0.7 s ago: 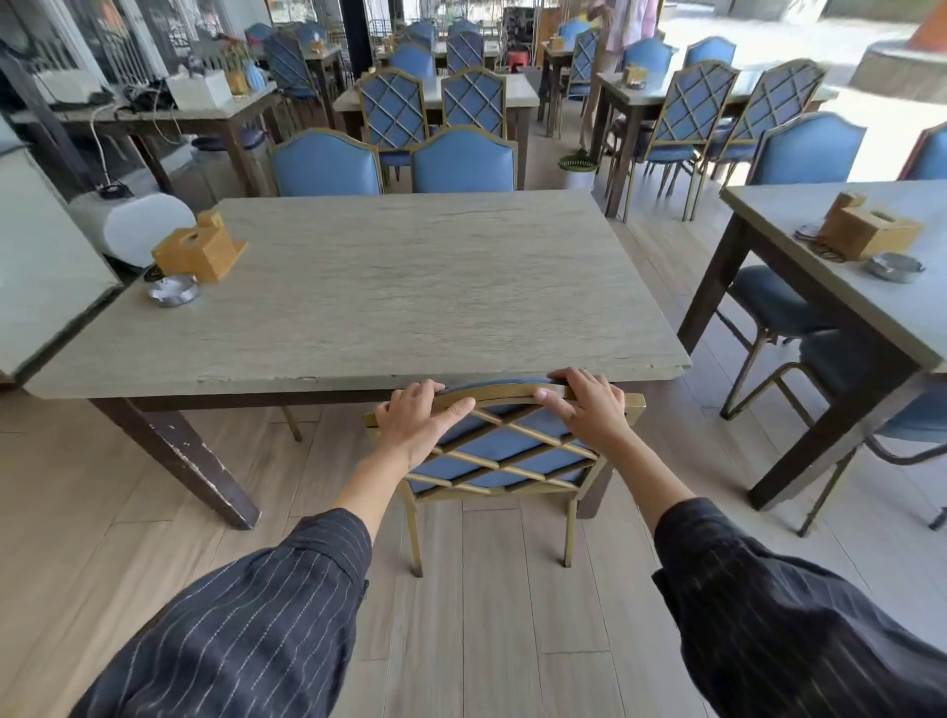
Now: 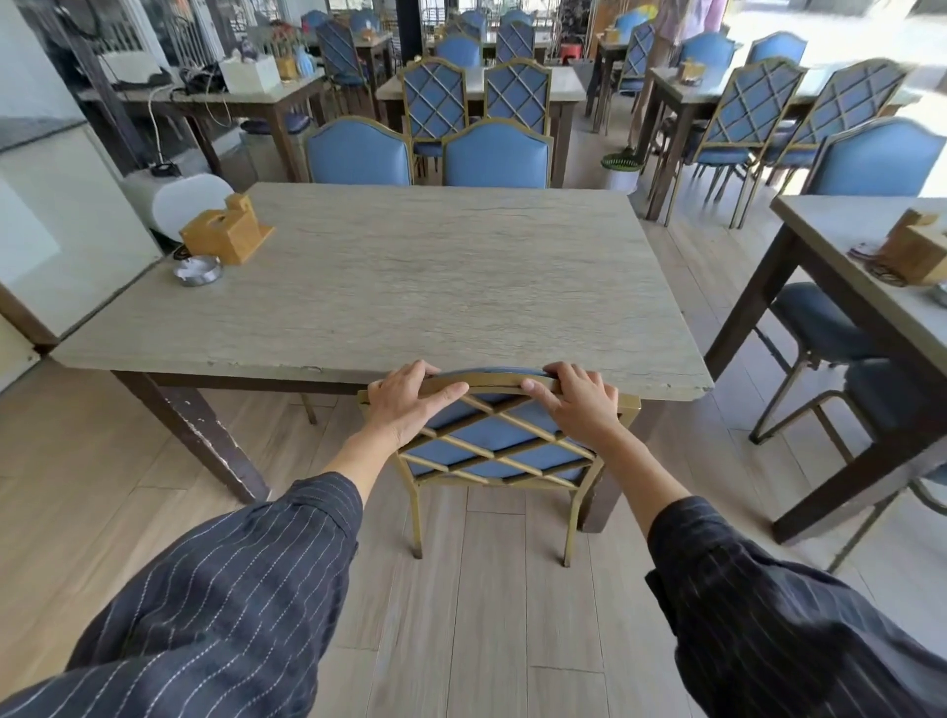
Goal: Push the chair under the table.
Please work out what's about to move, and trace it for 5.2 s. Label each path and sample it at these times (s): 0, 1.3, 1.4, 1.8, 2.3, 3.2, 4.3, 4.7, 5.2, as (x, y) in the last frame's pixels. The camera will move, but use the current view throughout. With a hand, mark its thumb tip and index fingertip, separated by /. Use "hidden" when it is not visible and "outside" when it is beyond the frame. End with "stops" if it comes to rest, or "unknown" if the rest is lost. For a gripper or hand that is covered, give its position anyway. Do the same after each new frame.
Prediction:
left hand: (460, 380)/(440, 382) (365, 533)/(370, 533) (301, 630)/(309, 637) outside unknown
right hand: (525, 378)/(545, 372) (439, 486)/(440, 484) (354, 569)/(360, 601) outside outside outside outside outside outside

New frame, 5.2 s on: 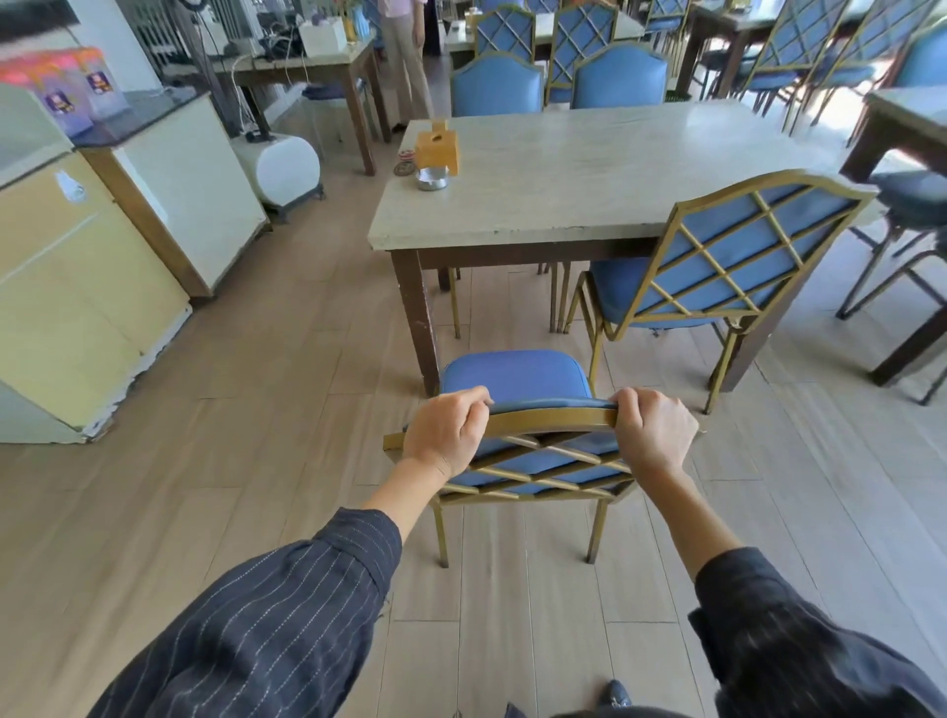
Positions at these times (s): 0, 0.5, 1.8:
blue chair with gold lattice back: (530, 440) (517, 364) (528, 246)
left hand: (476, 398)/(490, 407) (475, 314)/(479, 334) (508, 215)/(497, 215)
right hand: (630, 393)/(620, 420) (603, 320)/(596, 344) (569, 200)/(567, 212)

